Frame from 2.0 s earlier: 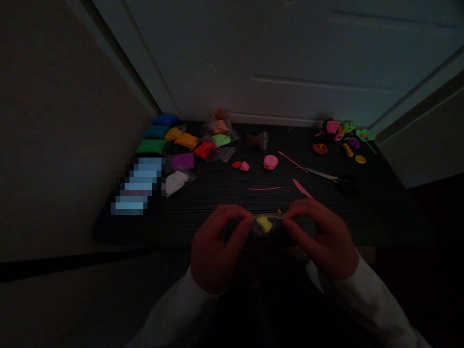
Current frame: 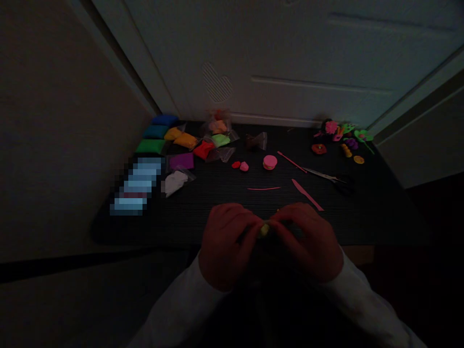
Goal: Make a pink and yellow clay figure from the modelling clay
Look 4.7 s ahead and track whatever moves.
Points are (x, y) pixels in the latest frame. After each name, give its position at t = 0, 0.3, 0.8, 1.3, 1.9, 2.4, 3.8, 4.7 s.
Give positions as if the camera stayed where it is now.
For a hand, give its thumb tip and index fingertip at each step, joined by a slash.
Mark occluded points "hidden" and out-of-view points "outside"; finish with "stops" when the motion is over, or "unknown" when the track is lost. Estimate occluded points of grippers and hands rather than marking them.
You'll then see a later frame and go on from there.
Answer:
clear bag of yellow clay: (265, 229) (266, 230) (267, 225) (275, 237) (286, 230) (281, 228) (282, 222) (284, 232)
left hand: (259, 226)/(262, 226) (259, 224)/(258, 226) (253, 221)/(256, 219) (257, 222)/(259, 216) (271, 244)/(273, 235) (266, 236)/(271, 233) (255, 219)/(256, 217) (258, 232)/(260, 234)
right hand: (274, 228)/(271, 224) (279, 227)/(275, 225) (282, 223)/(280, 224) (275, 223)/(271, 225) (291, 216)/(286, 219) (286, 217)/(282, 217) (295, 214)/(290, 212) (296, 224)/(294, 224)

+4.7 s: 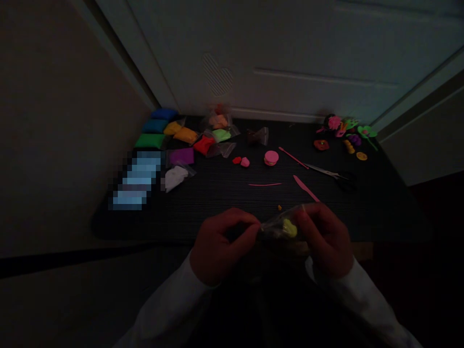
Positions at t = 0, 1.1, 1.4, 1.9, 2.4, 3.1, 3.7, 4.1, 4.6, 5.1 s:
clear bag of yellow clay: (285, 227) (283, 222) (282, 223) (284, 229) (284, 223) (273, 225) (295, 194) (297, 136) (296, 140) (297, 135)
small clear zip bag: (225, 149) (225, 149) (225, 149) (225, 149) (225, 149) (225, 149) (225, 149) (225, 146) (225, 142) (237, 125)
left hand: (258, 227)/(261, 229) (259, 228)/(260, 227) (267, 232)/(272, 222) (268, 234)/(269, 236) (263, 229)/(267, 226) (263, 221)/(262, 220) (241, 198)/(239, 201) (232, 103)/(233, 109) (228, 157)/(230, 143) (231, 128)/(233, 126)
right hand: (297, 219)/(295, 220) (296, 207)/(291, 212) (297, 208)/(293, 213) (291, 205)/(290, 217) (293, 202)/(291, 216) (287, 214)/(285, 223) (308, 181)/(305, 185) (309, 128)/(309, 126) (304, 142)/(309, 133) (307, 134)/(304, 131)

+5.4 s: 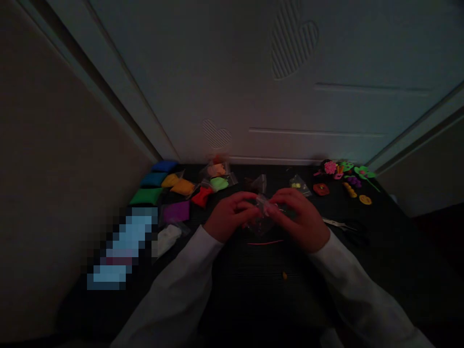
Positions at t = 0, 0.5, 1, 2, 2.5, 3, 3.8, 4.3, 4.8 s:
small clear zip bag: (260, 215) (259, 212) (262, 213) (206, 189) (249, 215) (253, 216) (259, 230) (250, 245) (245, 240)
small pink clay lump: hidden hidden hidden (242, 216) (266, 205) (251, 210) (260, 222) (254, 232) (247, 236)
left hand: (260, 211)/(259, 199) (259, 208)/(255, 196) (256, 203)/(255, 198) (214, 185)/(210, 172) (261, 225)/(257, 195) (260, 215)/(260, 200) (253, 214)/(251, 214) (254, 211)/(251, 219) (254, 212)/(251, 218)
right hand: (270, 213)/(268, 205) (266, 213)/(271, 209) (273, 211)/(272, 215) (241, 219)/(239, 217) (271, 205)/(266, 199) (265, 213)/(256, 210) (263, 213)/(262, 216) (258, 228)/(264, 227) (254, 223)/(256, 225)

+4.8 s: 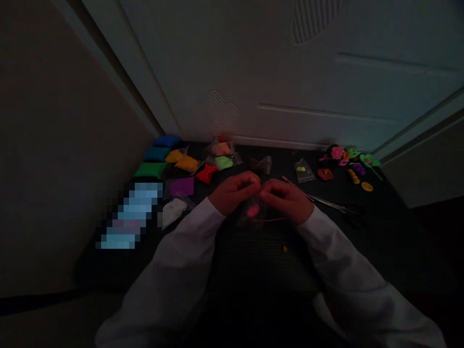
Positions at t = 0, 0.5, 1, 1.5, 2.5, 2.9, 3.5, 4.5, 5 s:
small clear zip bag: (253, 210) (261, 193) (263, 195) (262, 197) (262, 192) (262, 190) (260, 190) (265, 191) (272, 179)
small pink clay lump: (253, 210) (262, 196) (264, 197) (263, 200) (261, 195) (260, 191) (256, 192) (262, 194) (269, 185)
left hand: (260, 187)/(257, 194) (260, 182)/(257, 176) (261, 184)/(260, 186) (259, 183)/(259, 184) (259, 183)/(257, 182) (258, 181)/(258, 182) (260, 182)/(258, 183) (260, 182)/(259, 182) (251, 171)/(247, 178)
right hand: (261, 197)/(261, 201) (270, 182)/(267, 182) (267, 187)/(266, 184) (266, 187)/(265, 186) (268, 186)/(267, 187) (272, 184)/(270, 182) (270, 184)/(269, 183) (276, 184)/(277, 187) (288, 173)/(291, 176)

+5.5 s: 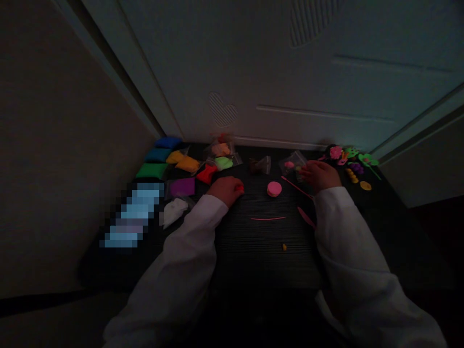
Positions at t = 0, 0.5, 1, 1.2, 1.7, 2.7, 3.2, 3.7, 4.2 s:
small red clay piece: (239, 189) (259, 182) (261, 185) (262, 182) (276, 177) (283, 169) (278, 173) (273, 178) (268, 178)
bag of red clay: (207, 174) (207, 174) (207, 174) (207, 174) (215, 172) (253, 177) (259, 187) (258, 193) (256, 194)
left hand: (245, 193)/(245, 191) (261, 182)/(261, 179) (263, 185)/(256, 182) (263, 183)/(258, 182) (217, 175)/(215, 170) (261, 187)/(261, 174) (266, 186)/(271, 183) (265, 189)/(270, 190) (260, 185)/(268, 192)
right hand: (308, 159)/(305, 158) (265, 190)/(262, 180) (265, 189)/(262, 186) (263, 191)/(260, 178) (279, 184)/(273, 187) (282, 175)/(279, 170) (280, 179)/(276, 167) (276, 184)/(272, 178) (276, 187)/(271, 182)

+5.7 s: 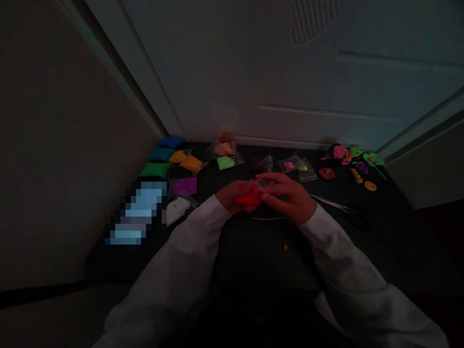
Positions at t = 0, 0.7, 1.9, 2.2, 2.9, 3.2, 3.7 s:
bag of red clay: (249, 196) (261, 192) stops
left hand: (254, 182)/(261, 196) (261, 185)/(263, 182) (260, 182)/(261, 181) (257, 179)/(257, 179) (261, 185)/(261, 183) (263, 186)/(262, 184) (263, 187)/(252, 187)
right hand: (264, 200)/(255, 194) (268, 187)/(269, 185) (269, 186)/(267, 183) (274, 182)/(272, 183) (268, 187)/(266, 189) (267, 188)/(265, 188) (268, 186)/(270, 190)

